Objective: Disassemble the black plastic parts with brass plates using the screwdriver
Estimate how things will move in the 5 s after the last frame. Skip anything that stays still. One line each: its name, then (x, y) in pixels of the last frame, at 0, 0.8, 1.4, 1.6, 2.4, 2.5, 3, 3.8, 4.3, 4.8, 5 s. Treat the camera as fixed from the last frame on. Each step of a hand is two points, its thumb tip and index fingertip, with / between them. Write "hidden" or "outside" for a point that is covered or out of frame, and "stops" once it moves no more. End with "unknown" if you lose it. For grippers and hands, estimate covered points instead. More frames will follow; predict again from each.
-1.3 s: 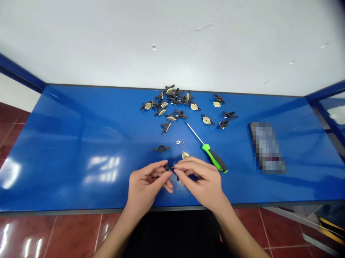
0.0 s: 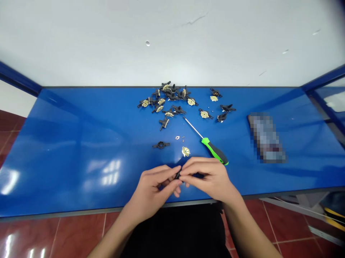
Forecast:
black plastic knob piece: (177, 175) (180, 175) (182, 176) (181, 175) (182, 167) (184, 162) (187, 156) (179, 158) (177, 158) (175, 163) hidden
black plastic housing with two tabs: (161, 145) (161, 145) (161, 145) (161, 145) (161, 145) (161, 145) (171, 152) (177, 158) (176, 158) (174, 164) (173, 166)
left hand: (179, 182)/(188, 168) (175, 180)/(180, 166) (178, 179)/(181, 169) (177, 177)/(178, 169) (165, 163)/(166, 153) (158, 155)/(157, 139) (169, 157)/(172, 149) (175, 164)/(180, 155) (176, 165)/(181, 157) (173, 169)/(176, 158) (175, 171)/(175, 161)
right hand: (182, 178)/(181, 177) (180, 182)/(182, 175) (183, 182)/(184, 177) (185, 180)/(183, 176) (188, 171)/(186, 167) (190, 167)/(188, 163) (192, 164)/(191, 156) (184, 164)/(179, 157) (182, 165)/(178, 158) (185, 170)/(176, 162) (184, 174)/(173, 166)

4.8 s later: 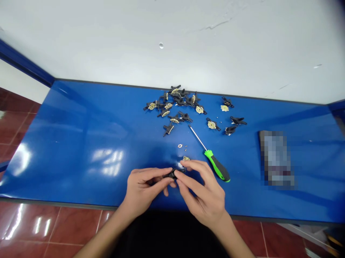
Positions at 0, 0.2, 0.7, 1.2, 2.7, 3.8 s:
black plastic housing with two tabs: (172, 175) (172, 176) (166, 178) (169, 174) (172, 172) (170, 170)
small metal ring washer: (180, 145) (180, 145) (180, 145) (179, 147) (186, 167) hidden
left hand: (171, 179)/(175, 169) (173, 182)/(174, 172) (169, 182)/(169, 176) (171, 176)/(171, 171) (171, 176)/(174, 169) (170, 172)/(172, 166)
right hand: (183, 181)/(175, 174) (182, 185)/(172, 177) (189, 155)/(184, 149) (181, 148)/(177, 147) (189, 169)/(190, 160) (184, 133)/(181, 135)

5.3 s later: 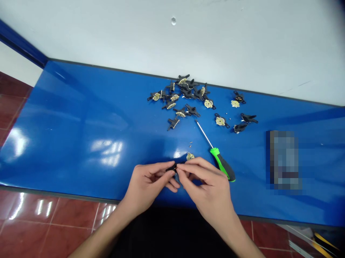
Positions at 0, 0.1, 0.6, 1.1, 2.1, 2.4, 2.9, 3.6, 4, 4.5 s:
black plastic housing with two tabs: (174, 168) (174, 169) (176, 170) (177, 171) (177, 176) (177, 182) (177, 170) (183, 143) stops
left hand: (176, 172)/(178, 164) (176, 172)/(178, 164) (179, 171)/(177, 167) (181, 176)/(179, 167) (182, 178)/(181, 175) (182, 188)/(182, 181) (183, 173)/(181, 166) (184, 147)/(184, 142) (185, 149)/(186, 143) (183, 143)/(186, 142)
right hand: (181, 170)/(175, 171) (180, 170)/(176, 171) (181, 173)/(181, 167) (181, 175)/(180, 172) (180, 180)/(182, 181) (182, 185)/(180, 185) (204, 152)/(200, 151) (194, 163)/(192, 159) (194, 166)/(189, 161) (192, 167)/(192, 162)

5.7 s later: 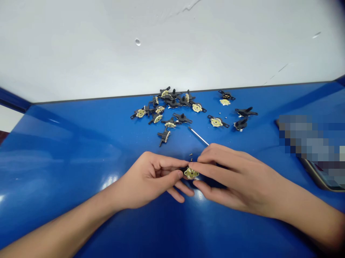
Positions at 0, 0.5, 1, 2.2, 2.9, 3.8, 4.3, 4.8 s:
black plastic housing with two tabs: (185, 171) (184, 173) (185, 174) (176, 163) (176, 163) (174, 156) (176, 157) (179, 157)
round brass plate: (191, 173) (189, 177) (187, 177) (177, 164) (176, 165) (176, 158) (178, 158) (180, 159)
tiny screw: (191, 154) (191, 154) (191, 154) hidden (187, 166) (183, 157) (186, 153) (187, 154)
left hand: (189, 174)/(201, 163) (194, 177)/(198, 169) (194, 177)/(192, 175) (190, 167)/(184, 162) (192, 165)/(185, 160) (185, 161)/(181, 153) (188, 167)/(183, 155) (189, 168)/(182, 156)
right hand: (201, 181)/(190, 173) (197, 188)/(188, 181) (197, 179)/(189, 182) (199, 158)/(194, 158) (195, 173)/(192, 176) (187, 165)/(188, 163) (188, 161)/(187, 161) (188, 159)/(189, 165)

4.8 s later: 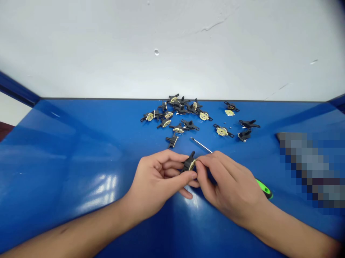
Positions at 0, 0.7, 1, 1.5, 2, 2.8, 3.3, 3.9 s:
black plastic housing with two tabs: (189, 163) (188, 162) (188, 162) (188, 160) (188, 162) (182, 161) (183, 163) (188, 165)
round brass plate: (192, 165) (191, 164) (190, 164) (190, 163) (190, 163) (183, 162) (184, 166) (190, 170)
left hand: (200, 174)/(192, 162) (202, 175)/(190, 161) (198, 174)/(188, 163) (199, 171)/(188, 161) (198, 170)/(192, 162) (187, 160)/(189, 159) (190, 163)/(191, 164) (195, 171)/(193, 179)
right hand: (197, 166)/(197, 171) (199, 168)/(195, 170) (198, 168)/(196, 170) (202, 168)/(195, 169) (202, 171)/(196, 171) (208, 168)/(205, 166) (203, 172)/(198, 173) (202, 171)/(197, 169)

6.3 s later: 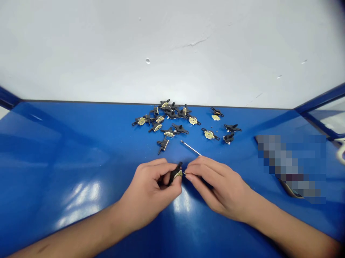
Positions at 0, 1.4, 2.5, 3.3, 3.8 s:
left hand: (179, 177)/(181, 187) (178, 177)/(177, 190) (179, 180)/(171, 192) (180, 180)/(174, 190) (183, 182)/(175, 189)

